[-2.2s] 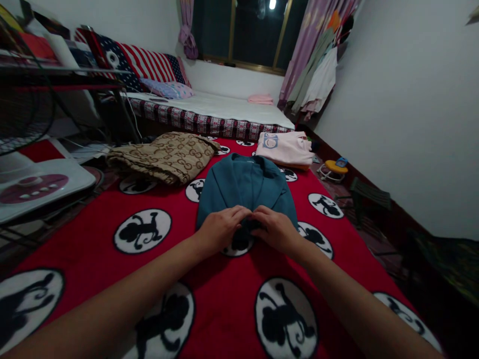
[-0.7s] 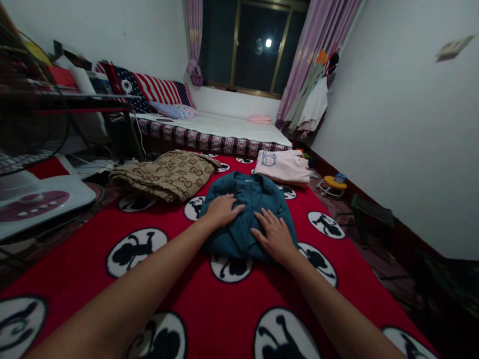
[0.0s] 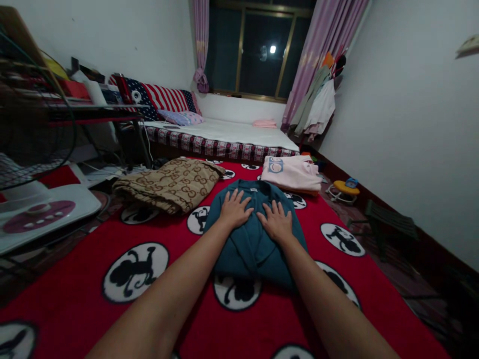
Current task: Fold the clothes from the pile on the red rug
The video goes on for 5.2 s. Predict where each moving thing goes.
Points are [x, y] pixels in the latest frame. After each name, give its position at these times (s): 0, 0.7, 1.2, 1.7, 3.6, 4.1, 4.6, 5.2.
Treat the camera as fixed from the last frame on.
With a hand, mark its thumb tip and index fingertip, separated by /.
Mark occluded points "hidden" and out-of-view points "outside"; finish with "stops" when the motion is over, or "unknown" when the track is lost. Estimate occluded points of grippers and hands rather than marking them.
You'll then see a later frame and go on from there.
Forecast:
teal blazer: [254, 227] [257, 239] [256, 239] [263, 235] [295, 166] [278, 160] [279, 164] [276, 164]
left hand: [253, 208]/[250, 198] [232, 254]/[235, 245] [223, 243]/[216, 240] [264, 258]/[265, 234] [251, 233]/[257, 224] stops
right hand: [258, 213]/[264, 204] [276, 250]/[273, 239] [291, 224]/[302, 223] [249, 204]/[262, 196] [306, 165]/[309, 161] [291, 158]/[290, 152] [279, 171]/[270, 172] [277, 176]/[275, 170]

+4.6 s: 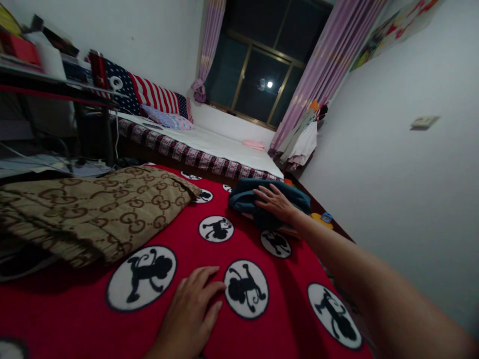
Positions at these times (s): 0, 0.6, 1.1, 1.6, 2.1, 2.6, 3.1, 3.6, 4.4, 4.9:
teal blazer: [268, 201] [265, 202] [269, 201] [272, 200] [271, 204] [270, 203] [270, 201] [272, 207] [275, 210] [275, 210]
left hand: [214, 302]/[227, 291] [214, 300]/[227, 291] [214, 298]/[226, 291] [213, 301]/[226, 293] [214, 304]/[227, 295] [216, 299]/[227, 294] [216, 300]/[226, 296] [216, 302]/[227, 296] [215, 299]/[225, 290] [120, 217]/[112, 197]

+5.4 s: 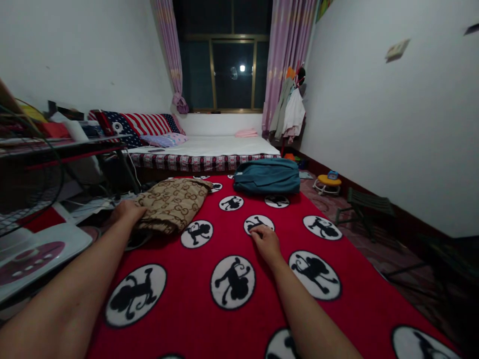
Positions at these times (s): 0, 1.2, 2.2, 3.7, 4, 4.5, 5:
beige monogram jacket with red-green stripe: hidden [189, 290] [211, 269] [242, 269] [243, 271] [238, 262] [215, 246]
right hand: [254, 232]/[248, 233] [209, 286]/[201, 254] [255, 226]/[264, 217] [294, 216]/[276, 218] [289, 223]/[289, 221] [277, 224]/[275, 220] [274, 220]/[277, 216]

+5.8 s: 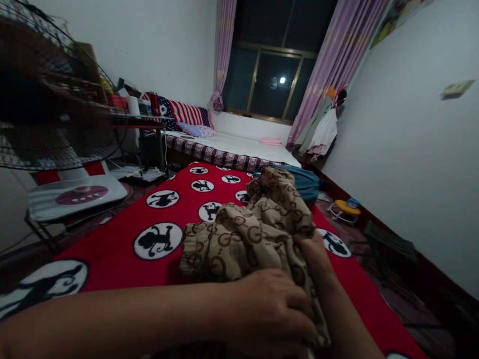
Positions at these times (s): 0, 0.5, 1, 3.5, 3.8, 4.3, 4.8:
beige monogram jacket with red-green stripe: [258, 234] [276, 263] [267, 261] [241, 238] [243, 242] [248, 241] [247, 234]
left hand: [306, 357]/[307, 331] [247, 209]/[247, 199] [270, 230]/[277, 216] [195, 250]/[189, 246] [255, 218]/[251, 203] [257, 235]/[255, 219] [256, 233]/[253, 219]

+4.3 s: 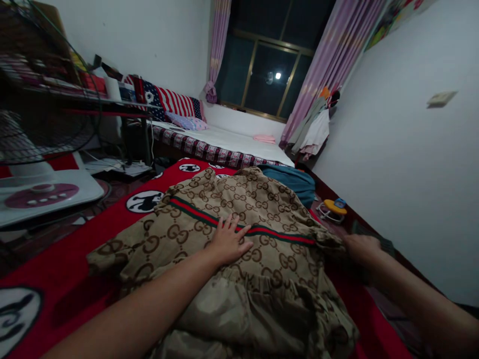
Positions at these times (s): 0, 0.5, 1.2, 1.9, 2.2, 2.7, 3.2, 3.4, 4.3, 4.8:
beige monogram jacket with red-green stripe: [243, 249] [242, 242] [233, 243] [232, 242] [234, 240] [233, 239] [231, 245] [230, 245] [234, 248] [230, 254]
right hand: [345, 242]/[341, 242] [249, 218]/[250, 208] [252, 218]/[252, 211] [252, 220]/[251, 214] [252, 221]/[252, 214] [257, 215]/[255, 207] [271, 210]/[274, 205] [283, 223]/[282, 218] [245, 242]/[244, 228] [243, 244]/[244, 229]

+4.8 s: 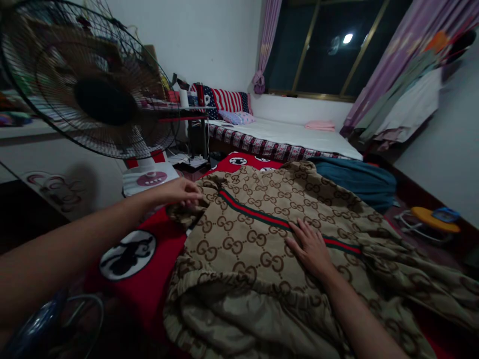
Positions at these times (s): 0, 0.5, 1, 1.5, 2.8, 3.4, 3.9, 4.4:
beige monogram jacket with red-green stripe: [273, 244] [270, 242] [271, 238] [270, 234] [278, 235] [279, 236] [272, 230] [272, 227]
left hand: [200, 203]/[199, 203] [208, 183]/[208, 176] [237, 194]/[234, 183] [239, 191]/[234, 189] [236, 284]/[247, 278] [280, 216]/[280, 199] [242, 180]/[242, 181] [223, 165]/[220, 162]
right hand: [287, 238]/[289, 224] [288, 238]/[288, 224] [290, 237]/[289, 225] [319, 229]/[328, 227] [344, 300]/[329, 270] [290, 197]/[294, 184] [282, 210]/[286, 202] [284, 210]/[287, 202]

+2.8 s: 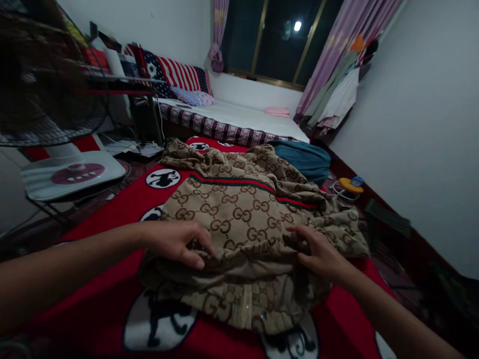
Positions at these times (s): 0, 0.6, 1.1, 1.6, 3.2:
beige monogram jacket with red-green stripe: [243, 214] [245, 216] [239, 211] [239, 208] [253, 219]
left hand: [203, 270]/[216, 261] [245, 197]/[245, 181] [205, 165]/[205, 166] [181, 150]/[176, 147] [250, 202]/[253, 194]
right hand: [297, 255]/[286, 235] [253, 178]/[256, 165] [247, 191]/[250, 183] [248, 191]/[251, 183] unknown

